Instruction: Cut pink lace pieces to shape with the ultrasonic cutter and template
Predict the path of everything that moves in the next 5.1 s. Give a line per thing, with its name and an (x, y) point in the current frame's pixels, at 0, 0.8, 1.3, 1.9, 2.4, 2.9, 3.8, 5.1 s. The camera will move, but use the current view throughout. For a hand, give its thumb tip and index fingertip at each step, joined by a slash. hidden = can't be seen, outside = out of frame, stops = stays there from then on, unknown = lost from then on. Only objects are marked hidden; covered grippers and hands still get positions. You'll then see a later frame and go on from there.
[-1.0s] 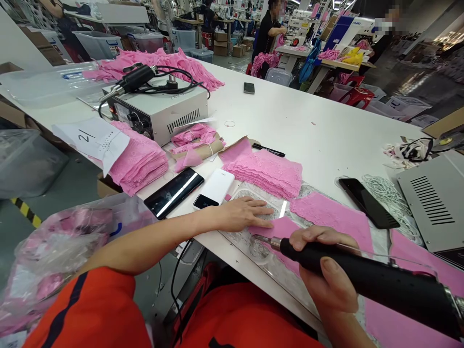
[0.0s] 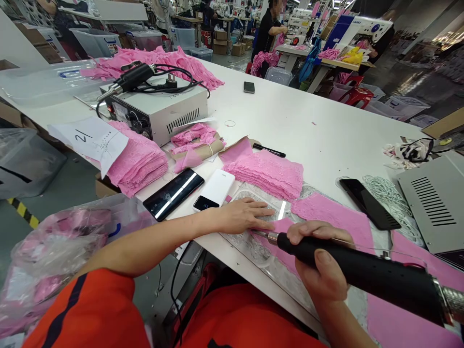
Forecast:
black ultrasonic cutter handpiece: (366, 273) (381, 268) (373, 263) (452, 271) (435, 260) (425, 256) (417, 259) (389, 253)
left hand: (254, 222)/(273, 229) (233, 221)/(254, 228) (240, 225)/(252, 228) (230, 228)/(263, 233) (231, 230)/(262, 233) (229, 230)/(261, 232) (231, 236)/(261, 237) (229, 237)/(258, 237)
right hand: (317, 246)/(317, 238) (326, 239)/(329, 230) (320, 236)/(324, 228) (385, 236)/(390, 231) (368, 228)/(375, 222) (363, 226)/(368, 224) (355, 231)/(360, 226) (334, 227)/(338, 224)

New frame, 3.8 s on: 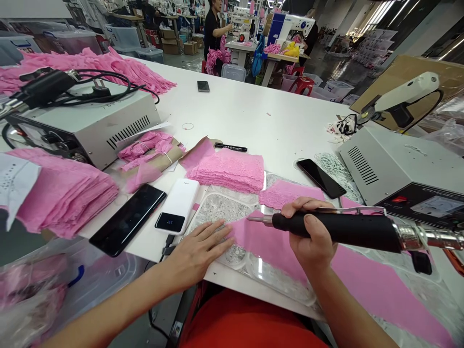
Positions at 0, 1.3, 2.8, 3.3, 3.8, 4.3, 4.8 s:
black ultrasonic cutter handpiece: (349, 229) (328, 232) (432, 251) (454, 258) outside outside outside
left hand: (204, 249)/(234, 241) (203, 251)/(232, 242) (229, 252)/(244, 239) (228, 254)/(245, 238) (229, 252)/(247, 237) stops
right hand: (304, 215)/(307, 210) (285, 218)/(289, 214) (367, 227)/(370, 221) (381, 231)/(385, 226) (412, 249)/(415, 241) (423, 255)/(424, 247) (424, 265)/(423, 256)

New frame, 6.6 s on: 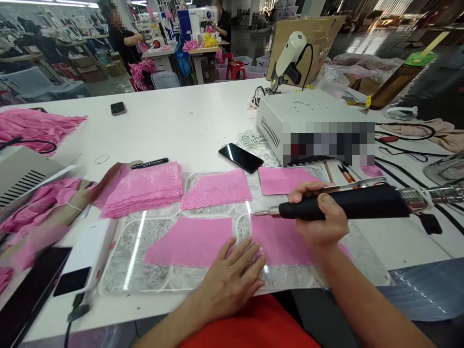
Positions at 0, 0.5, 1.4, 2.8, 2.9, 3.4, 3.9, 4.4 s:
black ultrasonic cutter handpiece: (357, 204) (342, 205) (348, 211) (398, 222) (393, 221) (419, 222) (422, 227) outside
left hand: (262, 280)/(265, 258) (263, 280)/(264, 260) (263, 278)/(265, 259) (260, 274)/(268, 252) (260, 274)/(268, 252) (262, 273)/(268, 251) (262, 272)/(268, 251) (256, 269)/(267, 250)
right hand: (318, 197)/(309, 192) (307, 200)/(302, 196) (306, 208)/(304, 204) (343, 211)/(343, 204) (339, 211)/(339, 203) (360, 210)/(360, 203) (362, 213)/(363, 208) (409, 218)/(409, 212)

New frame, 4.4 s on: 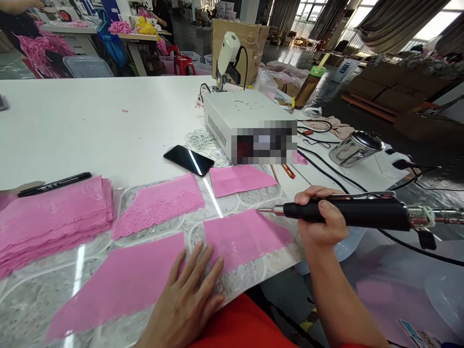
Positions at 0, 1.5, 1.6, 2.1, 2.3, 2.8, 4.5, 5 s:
black ultrasonic cutter handpiece: (360, 213) (376, 221) (387, 224) (403, 238) (403, 236) (431, 254) (343, 252) (343, 252)
pink floral lace piece: (244, 237) (244, 237) (244, 237) (244, 237) (244, 237) (244, 237) (208, 263) (180, 268)
left hand: (215, 285)/(223, 261) (213, 283)/(222, 260) (213, 282)/(222, 260) (213, 281)/(223, 257) (213, 281)/(225, 257) (213, 281)/(227, 258) (178, 250)/(187, 242) (122, 292)/(142, 273)
right hand: (321, 204)/(320, 198) (336, 211)/(336, 207) (344, 212)/(342, 208) (356, 223)/(354, 217) (362, 223)/(360, 217) (383, 236)/(380, 230) (274, 288)/(271, 279) (225, 285)/(221, 276)

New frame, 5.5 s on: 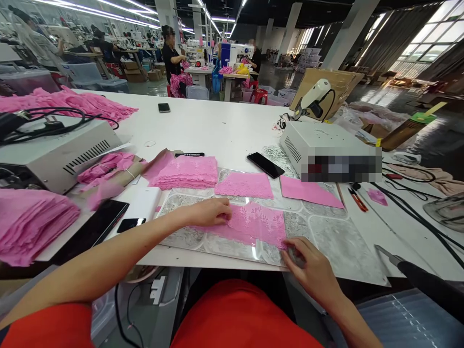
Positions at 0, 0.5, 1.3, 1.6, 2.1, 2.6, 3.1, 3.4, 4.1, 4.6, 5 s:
pink floral lace piece: (255, 222) (254, 220) (232, 220) (233, 221) (233, 220) (228, 220) (232, 220) (232, 218) (232, 217) (233, 214) (224, 217)
left hand: (223, 221)/(226, 225) (227, 212)/(228, 218) (197, 212)/(197, 218) (199, 225)/(201, 222) (191, 218)/(195, 217) (181, 213)/(189, 213) (195, 218)/(200, 223) (195, 220)/(200, 223) (207, 235)/(205, 222) (206, 218)/(206, 219) (192, 214)/(195, 217)
right hand: (285, 249)/(283, 244) (281, 242)/(278, 240) (263, 239)/(252, 236) (261, 244)/(253, 237) (260, 241)/(255, 240) (258, 239)/(252, 239) (257, 239)/(252, 239) (257, 238)/(251, 238) (258, 232)/(255, 233) (256, 223)/(254, 225) (249, 234)/(242, 236)

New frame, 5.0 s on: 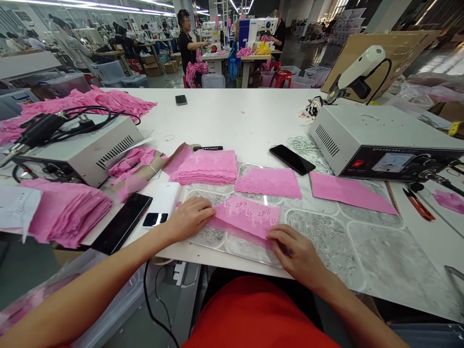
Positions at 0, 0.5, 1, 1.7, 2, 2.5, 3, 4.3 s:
pink floral lace piece: (246, 216) (247, 217) (248, 217) (245, 219) (246, 215) (246, 218) (247, 216) (261, 181)
plain pink mesh piece: (241, 230) (241, 230) (241, 230) (241, 230) (241, 230) (244, 225) (247, 220) (260, 184)
left hand: (212, 210)/(215, 213) (213, 215)/(215, 217) (213, 216)/(213, 220) (207, 216)/(211, 217) (208, 215)/(212, 216) (207, 220)/(212, 219) (204, 209)/(205, 213) (237, 187)/(235, 192)
right hand: (276, 237)/(267, 238) (275, 241)/(269, 239) (275, 239)/(273, 241) (275, 249)/(271, 243) (280, 241)/(273, 240) (282, 249)/(274, 246) (288, 230)/(284, 236) (276, 190)/(271, 187)

